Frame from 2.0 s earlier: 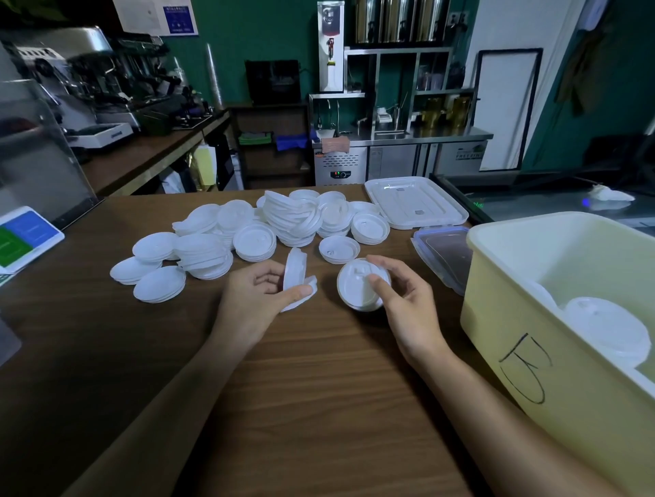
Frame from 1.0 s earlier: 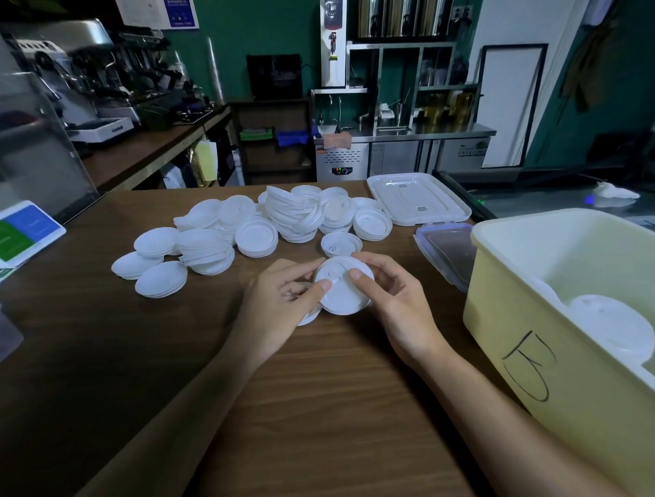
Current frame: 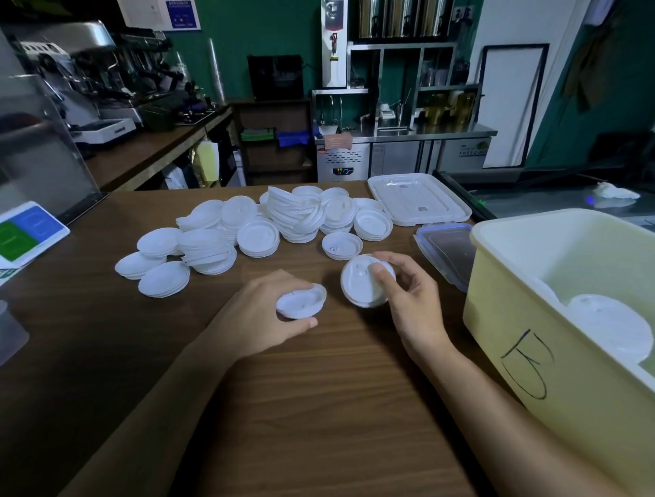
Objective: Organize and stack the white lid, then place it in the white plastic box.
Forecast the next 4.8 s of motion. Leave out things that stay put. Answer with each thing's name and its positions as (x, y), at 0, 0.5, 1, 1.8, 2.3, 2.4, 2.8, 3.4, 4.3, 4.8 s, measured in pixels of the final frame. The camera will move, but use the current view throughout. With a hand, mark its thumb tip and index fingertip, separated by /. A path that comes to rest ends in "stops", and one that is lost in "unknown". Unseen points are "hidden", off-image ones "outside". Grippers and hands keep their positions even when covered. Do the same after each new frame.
stack of white cup lids: (367, 282) (356, 285) (342, 289) (370, 288) (383, 275) (382, 274) (383, 274) (363, 285) (348, 289) (348, 291)
white cup lid: (302, 301) (330, 276) (338, 281) hidden hidden hidden hidden hidden hidden hidden
white cup lid: (342, 245) (342, 245) (342, 245) (342, 245) (342, 245) (344, 243) (329, 252) (336, 295) (349, 286) (349, 288)
left hand: (316, 322)/(313, 292) (330, 290)/(324, 265) (336, 287)/(333, 267) (319, 288)/(320, 276) (332, 264)/(338, 244) (334, 260)/(336, 255) (322, 252)/(323, 255) (340, 269)/(332, 253) (333, 275)/(332, 264) (335, 276)/(332, 265)
right hand: (374, 267)/(373, 258) (366, 278)/(361, 261) (351, 276)/(354, 259) (372, 285)/(374, 262) (385, 268)/(390, 252) (385, 268)/(389, 252) (385, 268)/(392, 248) (355, 275)/(356, 263) (357, 275)/(356, 259) (357, 276)/(355, 253)

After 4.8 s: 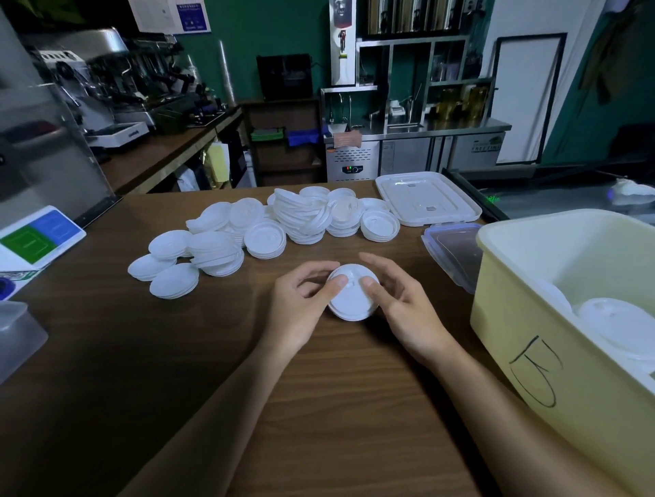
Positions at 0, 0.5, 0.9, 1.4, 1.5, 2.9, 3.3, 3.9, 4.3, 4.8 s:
stack of white cup lids: (353, 293) (359, 287) (361, 288) (368, 279) (371, 277) (368, 280) (379, 275) (357, 286) (360, 290) (360, 293)
white cup lid: (265, 238) (265, 238) (289, 261) (307, 270) (317, 267) (368, 279) hidden hidden hidden hidden
white cup lid: hidden hidden hidden (312, 297) (312, 297) (303, 277) (330, 270) (354, 286) (361, 288) (360, 294)
left hand: (339, 278)/(337, 267) (289, 265)/(282, 242) (289, 285)/(293, 277) (317, 280)/(308, 272) (307, 266)/(304, 256) (307, 301)/(312, 295) (321, 277)/(316, 264) (327, 278)/(327, 276) (340, 282)/(334, 279) (344, 288)/(342, 271)
right hand: (362, 278)/(360, 255) (370, 274)/(360, 260) (370, 274)/(360, 262) (376, 277)/(371, 254) (378, 275)/(373, 254) (372, 280)/(369, 260) (380, 273)/(380, 255) (359, 278)/(363, 259) (364, 272)/(365, 255) (367, 275)/(365, 267)

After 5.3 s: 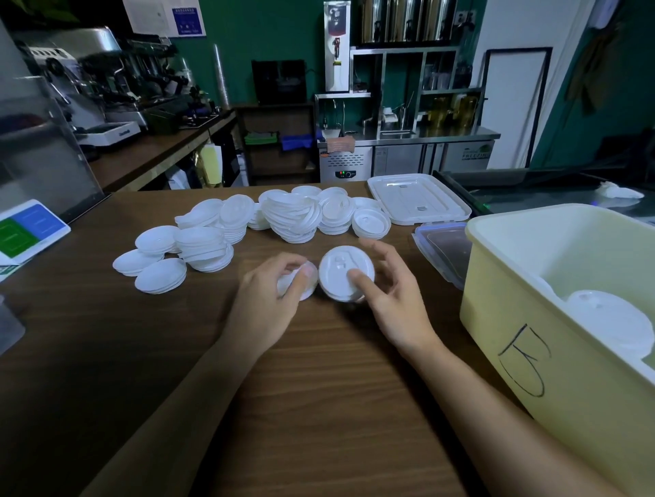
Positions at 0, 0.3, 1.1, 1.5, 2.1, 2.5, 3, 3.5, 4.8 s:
stack of white cup lids: (347, 274) (359, 271) (356, 274) (340, 279) (351, 273) (361, 271) (357, 274) (341, 280) (278, 279)
white cup lid: (299, 281) (298, 279) (330, 271) (340, 277) hidden hidden hidden hidden hidden
white cup lid: hidden hidden (304, 290) (304, 290) (304, 285) (294, 270) (334, 264) (337, 264) hidden
white cup lid: (201, 240) (201, 240) (201, 240) (201, 240) (201, 240) (201, 240) (201, 240) (201, 240) (211, 253)
left hand: (305, 272)/(305, 263) (300, 300)/(302, 300) (315, 270)/(314, 250) (321, 273)/(319, 262) (323, 292)/(310, 269) (296, 277)/(296, 275) (310, 273)/(313, 260) (323, 280)/(319, 261) (204, 262)/(203, 243)
right hand: (352, 275)/(358, 244) (362, 268)/(363, 245) (362, 260)/(355, 247) (349, 266)/(351, 246) (359, 265)/(362, 250) (368, 275)/(366, 253) (357, 269)/(353, 253) (345, 270)/(349, 253) (282, 267)/(285, 256)

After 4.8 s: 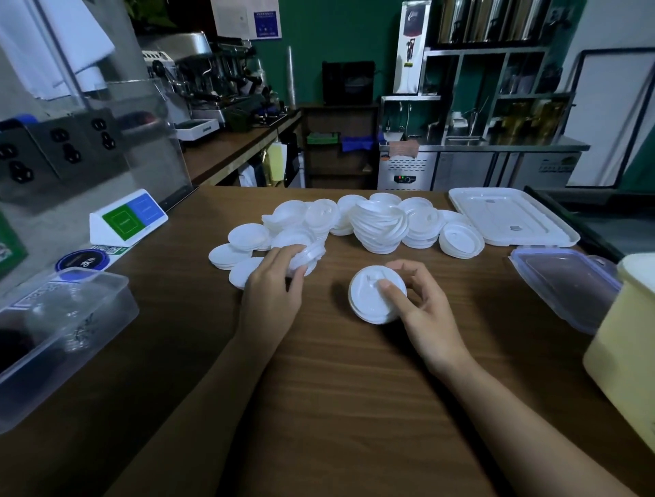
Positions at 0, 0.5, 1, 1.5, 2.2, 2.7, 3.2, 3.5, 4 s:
stack of white cup lids: (377, 294) (384, 286) (376, 291) (374, 298) (376, 296) (378, 294) (389, 286) (379, 287) (379, 292)
white cup lid: (305, 257) (346, 271) (375, 289) (374, 297) hidden hidden hidden hidden hidden
white cup lid: hidden (295, 259) (295, 259) (295, 259) (311, 266) (325, 268) (357, 275) (375, 285) (379, 291)
left hand: (299, 266)/(300, 247) (326, 273)/(329, 256) (355, 291)/(355, 266) (360, 289)/(360, 272) (303, 287)/(312, 275) (326, 277)/(314, 279) (343, 280)/(344, 257) (357, 287)/(346, 277) (360, 287)/(347, 288)
right hand: (383, 282)/(385, 271) (392, 278)/(392, 263) (383, 280)/(382, 268) (384, 281)/(382, 268) (386, 277)/(382, 270) (385, 284)/(388, 269) (392, 278)/(391, 257) (392, 271)/(387, 256) (385, 281)/(386, 258)

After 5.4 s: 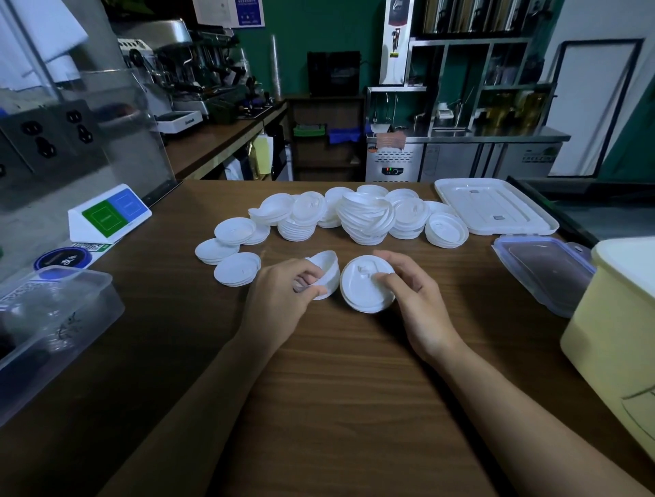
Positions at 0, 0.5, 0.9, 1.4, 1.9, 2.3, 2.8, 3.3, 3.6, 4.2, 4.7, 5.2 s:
stack of white cup lids: (367, 284) (373, 277) (367, 280) (369, 282) (368, 280) (376, 275) (384, 274) (384, 273) (376, 276) (367, 283) (370, 282) (375, 279)
white cup lid: (321, 268) (337, 253) (366, 279) (370, 280) (372, 279) hidden hidden hidden hidden hidden hidden hidden
white cup lid: hidden (314, 265) (314, 265) (314, 265) (314, 265) (314, 265) (326, 280) (331, 251) (363, 273) (369, 281) hidden hidden
left hand: (324, 290)/(320, 277) (321, 264)/(322, 237) (351, 282)/(345, 255) (353, 276)/(354, 286) (356, 283)/(352, 256) (351, 282)/(339, 259) (324, 303)/(333, 290) (321, 257)/(316, 246) (344, 279)/(341, 261) (349, 279)/(345, 270) (345, 286)/(343, 265) (317, 302)/(329, 283)
right hand: (375, 274)/(370, 255) (377, 270)/(380, 251) (378, 265)/(373, 253) (380, 269)/(375, 255) (378, 269)/(377, 252) (383, 266)/(384, 251) (389, 264)/(394, 250) (388, 265)/(395, 251) (385, 260)/(380, 248) (372, 272)/(376, 250) (374, 273)/(377, 257) (378, 266)/(386, 249)

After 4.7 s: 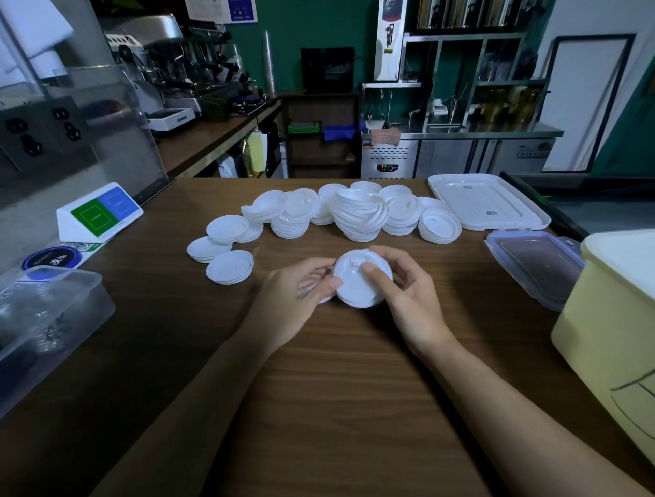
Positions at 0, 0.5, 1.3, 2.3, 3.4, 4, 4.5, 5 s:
white cup lid: (320, 288) (313, 277) (325, 258) (355, 281) (361, 277) (352, 273) hidden hidden
white cup lid: hidden hidden (314, 289) (314, 289) hidden hidden (313, 283) (304, 268)
left hand: (337, 282)/(336, 262) (310, 299)/(321, 279) (308, 253)/(312, 242) (336, 272)/(331, 253) (349, 271)/(344, 257) (344, 274)/(337, 248) (334, 302)/(322, 274) (304, 275)/(302, 255)
right hand: (367, 269)/(369, 253) (370, 262)/(378, 245) (377, 259)/(377, 244) (363, 269)/(358, 252) (372, 263)/(364, 250) (357, 282)/(359, 252) (374, 259)/(377, 243) (377, 258)/(378, 243)

